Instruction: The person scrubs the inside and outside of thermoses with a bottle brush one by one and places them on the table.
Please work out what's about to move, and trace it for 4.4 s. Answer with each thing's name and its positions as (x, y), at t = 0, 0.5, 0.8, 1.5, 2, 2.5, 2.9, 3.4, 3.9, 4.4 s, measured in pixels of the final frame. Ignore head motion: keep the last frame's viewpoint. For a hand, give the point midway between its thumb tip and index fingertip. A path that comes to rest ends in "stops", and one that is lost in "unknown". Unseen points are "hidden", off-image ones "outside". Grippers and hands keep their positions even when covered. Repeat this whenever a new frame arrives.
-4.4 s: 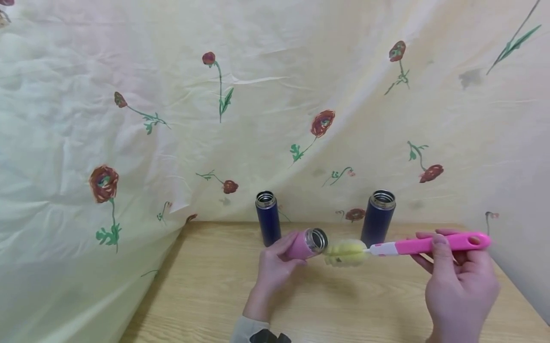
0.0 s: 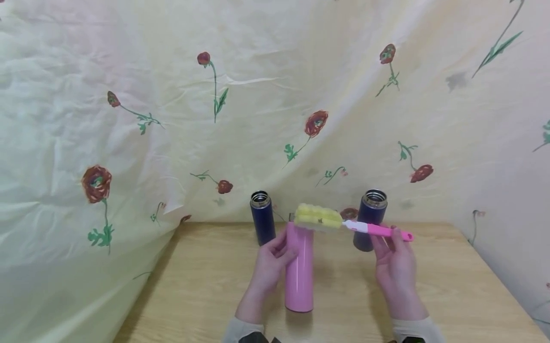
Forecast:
pink thermos: (300, 265) (299, 266) (297, 263) (297, 263) (295, 260) (292, 258) (289, 256) (289, 256) (295, 260) (300, 265)
pink-handled sponge bottle brush: (353, 226) (355, 226) (351, 230) (350, 231) (347, 237) (343, 249) (338, 264) (336, 271) (344, 239) (352, 228)
left hand: (302, 238) (303, 238) (299, 236) (298, 236) (295, 234) (291, 231) (289, 231) (289, 230) (295, 234) (303, 239)
right hand: (403, 228) (406, 227) (400, 228) (397, 227) (395, 229) (385, 229) (375, 233) (371, 236) (391, 228) (402, 226)

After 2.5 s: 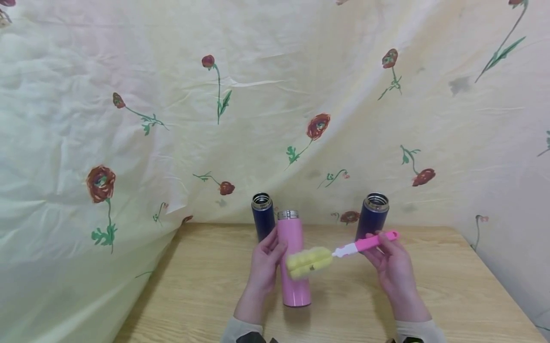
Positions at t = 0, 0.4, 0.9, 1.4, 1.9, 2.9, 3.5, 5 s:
pink thermos: (293, 260) (290, 258) (290, 258) (295, 262) (301, 267) (302, 267) (300, 265) (292, 257)
pink-handled sponge bottle brush: (344, 252) (339, 267) (337, 274) (346, 242) (353, 230) (357, 229) (350, 234) (344, 271)
left hand: (292, 233) (290, 233) (290, 232) (296, 236) (304, 241) (304, 240) (300, 237) (288, 231)
right hand: (386, 232) (377, 236) (372, 239) (392, 231) (404, 230) (407, 228) (400, 229) (381, 239)

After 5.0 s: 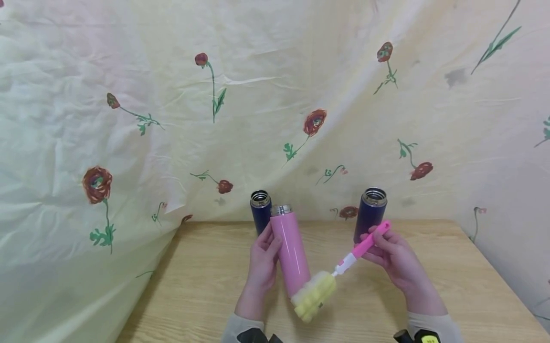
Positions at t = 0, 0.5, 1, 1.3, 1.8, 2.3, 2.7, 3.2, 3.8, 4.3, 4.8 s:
pink thermos: (291, 253) (292, 254) (297, 259) (301, 265) (297, 263) (294, 259) (297, 262) (298, 262) (296, 262) (292, 257) (291, 258)
pink-handled sponge bottle brush: (343, 266) (344, 265) (353, 241) (359, 228) (357, 230) (356, 230) (358, 229) (359, 229) (353, 233) (345, 250) (340, 269)
left hand: (287, 228) (289, 228) (297, 232) (301, 236) (302, 238) (300, 237) (303, 237) (302, 237) (297, 234) (292, 230) (292, 229)

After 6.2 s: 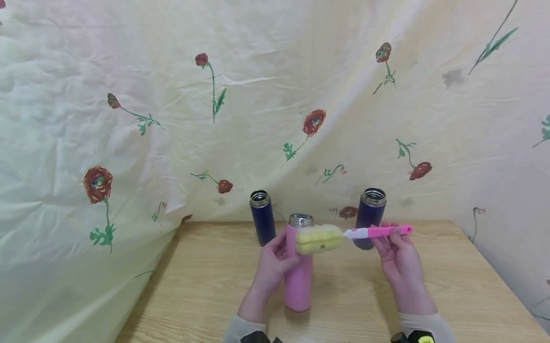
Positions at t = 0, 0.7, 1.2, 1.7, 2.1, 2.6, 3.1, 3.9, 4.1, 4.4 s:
pink thermos: (299, 265) (302, 262) (299, 263) (298, 261) (295, 259) (294, 256) (293, 255) (301, 264) (301, 264) (297, 260)
pink-handled sponge bottle brush: (353, 233) (356, 227) (354, 229) (354, 234) (350, 240) (347, 255) (344, 267) (358, 231) stops
left hand: (305, 241) (304, 239) (301, 238) (299, 235) (297, 233) (294, 231) (293, 231) (303, 238) stops
right hand: (402, 226) (407, 225) (403, 223) (402, 225) (397, 226) (387, 230) (380, 233) (405, 225) stops

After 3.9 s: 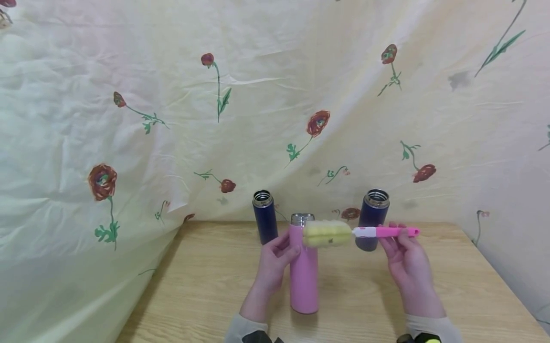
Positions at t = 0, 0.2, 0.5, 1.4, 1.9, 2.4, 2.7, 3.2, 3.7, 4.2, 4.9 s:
pink thermos: (303, 265) (304, 265) (300, 261) (301, 262) (299, 260) (297, 259) (297, 258) (294, 255) (302, 265) stops
pink-handled sponge bottle brush: (361, 232) (359, 232) (360, 233) (364, 230) (359, 233) (352, 240) (352, 245) (345, 271) (360, 238) stops
left hand: (305, 239) (308, 241) (308, 240) (308, 239) (304, 237) (300, 234) (299, 233) (295, 230) (306, 238) (312, 244) (307, 242)
right hand: (409, 227) (409, 227) (410, 227) (417, 226) (409, 228) (398, 228) (397, 227) (381, 237) (406, 228) (407, 229) unknown

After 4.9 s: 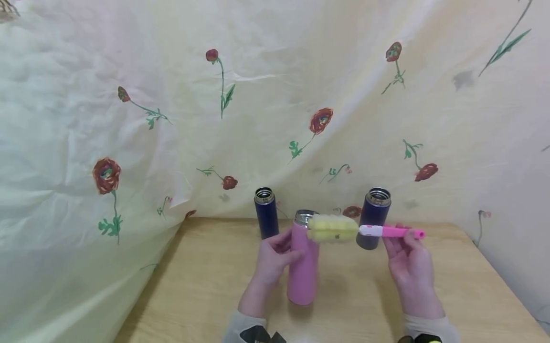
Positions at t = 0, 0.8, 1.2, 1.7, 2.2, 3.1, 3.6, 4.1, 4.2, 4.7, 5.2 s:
pink thermos: (303, 260) (297, 255) (296, 253) (296, 254) (299, 256) (304, 262) (301, 258) (302, 261) (302, 259) (298, 248) (291, 237)
pink-handled sponge bottle brush: (358, 238) (355, 240) (348, 254) (344, 271) (348, 259) (359, 234) (357, 233) (359, 228) (360, 227) (350, 245) (349, 264)
left hand: (309, 239) (300, 232) (298, 231) (298, 231) (300, 234) (308, 240) (308, 238) (306, 238) (305, 237) (299, 227) (293, 217)

